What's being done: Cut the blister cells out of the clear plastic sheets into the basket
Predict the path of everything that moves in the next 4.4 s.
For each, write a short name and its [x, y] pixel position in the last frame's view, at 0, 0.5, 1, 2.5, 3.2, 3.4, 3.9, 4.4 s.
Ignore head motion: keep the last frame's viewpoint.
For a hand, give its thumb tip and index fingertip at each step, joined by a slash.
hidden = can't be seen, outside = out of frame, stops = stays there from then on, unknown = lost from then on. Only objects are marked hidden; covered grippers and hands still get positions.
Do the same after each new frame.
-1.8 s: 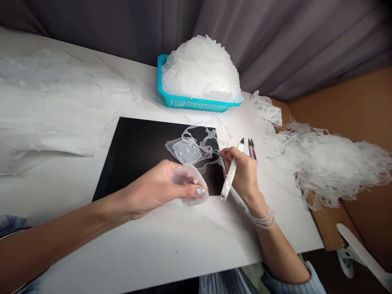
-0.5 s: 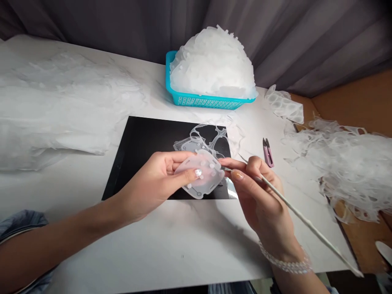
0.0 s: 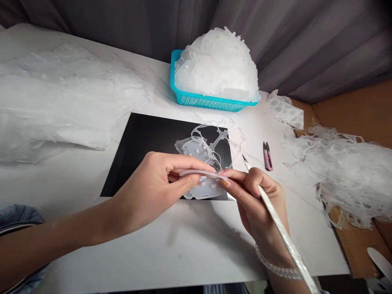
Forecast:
white-handled craft knife: [280, 227] [286, 221] [290, 213] [289, 211] [286, 207] [284, 201] [298, 213] [314, 238]
clear plastic blister cell: [202, 180] [202, 189] [209, 180] [205, 179] [211, 170] [209, 167] [210, 170] [212, 170]
left hand: [201, 176]/[216, 176] [210, 176]/[225, 172] [204, 185]/[208, 161] [198, 168]/[191, 177] [192, 154]/[186, 171] [190, 151]/[195, 152] [193, 162]/[205, 158] [196, 160]/[201, 155]
right hand: [223, 182]/[254, 200] [223, 180]/[252, 194] [229, 172]/[255, 187] [232, 169]/[252, 187] [231, 167]/[253, 183] [232, 165]/[253, 181] [234, 170]/[256, 187] [243, 177]/[264, 197]

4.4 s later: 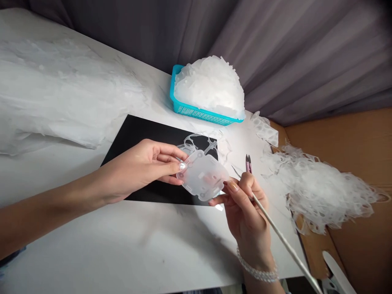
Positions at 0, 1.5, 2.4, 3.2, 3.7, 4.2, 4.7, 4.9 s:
white-handled craft knife: [279, 234] [271, 110] [235, 150] [195, 177] [188, 180] [190, 190] [175, 200] [170, 202]
left hand: [189, 166]/[194, 161] [167, 138]/[177, 135] [158, 154]/[162, 150] [155, 182]/[164, 167] [152, 183]/[163, 169] [154, 181]/[164, 168] [158, 184]/[162, 167] [160, 187]/[162, 166]
right hand: [228, 183]/[244, 201] [253, 101]/[263, 108] [217, 136]/[202, 138] [169, 166]/[160, 165] [166, 165]/[157, 165] [170, 172]/[159, 168] [166, 173]/[158, 161] [165, 173]/[157, 160]

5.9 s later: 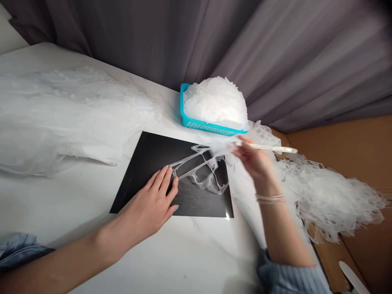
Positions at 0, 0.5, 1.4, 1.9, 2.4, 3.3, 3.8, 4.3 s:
white-handled craft knife: [266, 148] [291, 172] [267, 170] [262, 166] [268, 89] [252, 168] hidden hidden
clear plastic blister cell: [223, 148] [248, 162] [214, 175] [213, 175] hidden hidden hidden hidden
stringy clear plastic sheet remnant: [202, 170] [191, 174] [178, 160] [178, 160] [193, 171] [236, 155] hidden hidden
left hand: [176, 204]/[176, 179] [171, 184]/[183, 181] [200, 180]/[206, 174] [197, 176]/[203, 167] [178, 181]/[187, 165] unknown
right hand: [240, 147]/[231, 148] [280, 162]/[275, 157] [251, 164]/[246, 159] [246, 162]/[239, 156] [269, 72]/[255, 70] [258, 157]/[259, 156] unknown

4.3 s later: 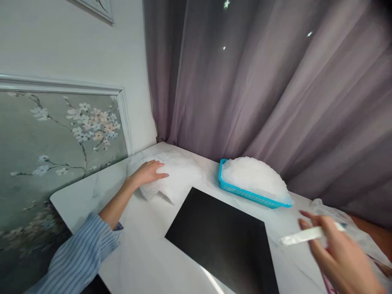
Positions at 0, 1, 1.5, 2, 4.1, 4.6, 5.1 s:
white-handled craft knife: hidden [241, 215] [186, 167] [308, 160] outside outside [364, 269]
clear plastic blister sheet: hidden hidden [170, 164] [212, 186] [214, 230] stops
left hand: [167, 171]/[167, 164] [174, 163]/[174, 159] [172, 153]/[173, 152] unknown

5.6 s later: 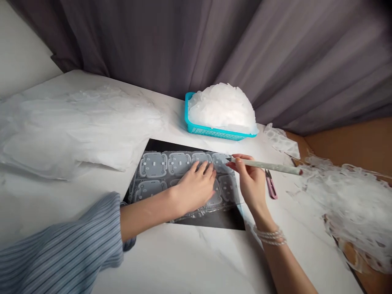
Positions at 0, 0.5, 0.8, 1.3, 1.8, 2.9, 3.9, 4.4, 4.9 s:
white-handled craft knife: [265, 166] [242, 165] [240, 163] [233, 163] [223, 175] [353, 209] [383, 135] [349, 136] [363, 134]
clear plastic blister cell: [222, 163] [222, 163] [222, 163] [222, 163] [222, 163] [296, 175] [270, 145] [249, 154] [249, 157]
left hand: [216, 188]/[216, 170] [210, 184]/[213, 169] [206, 185]/[210, 171] [207, 188]/[209, 171] [204, 189]/[210, 169] [204, 187]/[212, 167] stops
right hand: [236, 157]/[233, 157] [222, 160]/[216, 162] [219, 159]/[214, 162] [217, 159]/[212, 161] [213, 163]/[207, 159] [316, 182]/[322, 180] [355, 124]/[359, 104] [340, 127]/[336, 111] [350, 127]/[345, 111]

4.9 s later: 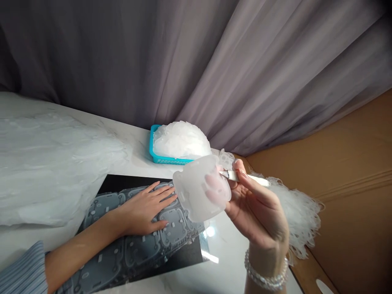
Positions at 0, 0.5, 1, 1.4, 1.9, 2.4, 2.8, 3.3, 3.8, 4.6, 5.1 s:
white-handled craft knife: [245, 177] [274, 174] [214, 138] [236, 180] [211, 230] [207, 231] [197, 266] [205, 258] [210, 248] [287, 230] [262, 230]
clear plastic blister cell: [202, 189] [229, 155] hidden hidden hidden hidden hidden hidden hidden hidden hidden
clear plastic blister cell: [191, 215] [191, 215] [191, 215] [191, 215] [191, 215] [191, 215] [191, 215] [191, 215] [191, 215] [238, 208] [223, 213]
left hand: [167, 221]/[176, 203] [168, 222]/[179, 197] [167, 221]/[179, 196] [168, 234]/[185, 219] [176, 251]/[187, 224] [176, 251]/[185, 225] [175, 250]/[183, 224] [174, 251]/[184, 225] [175, 251]/[185, 223] [175, 251]/[187, 226] [203, 229]/[206, 217]
right hand: [240, 172]/[237, 163] [258, 155]/[256, 148] [203, 126]/[203, 120] [220, 168]/[211, 163] [192, 219]/[187, 220] [190, 220]/[186, 222] [189, 235]/[182, 227] [191, 234]/[183, 225] [190, 229]/[185, 222] [255, 218]/[251, 216] [249, 217]/[246, 215]

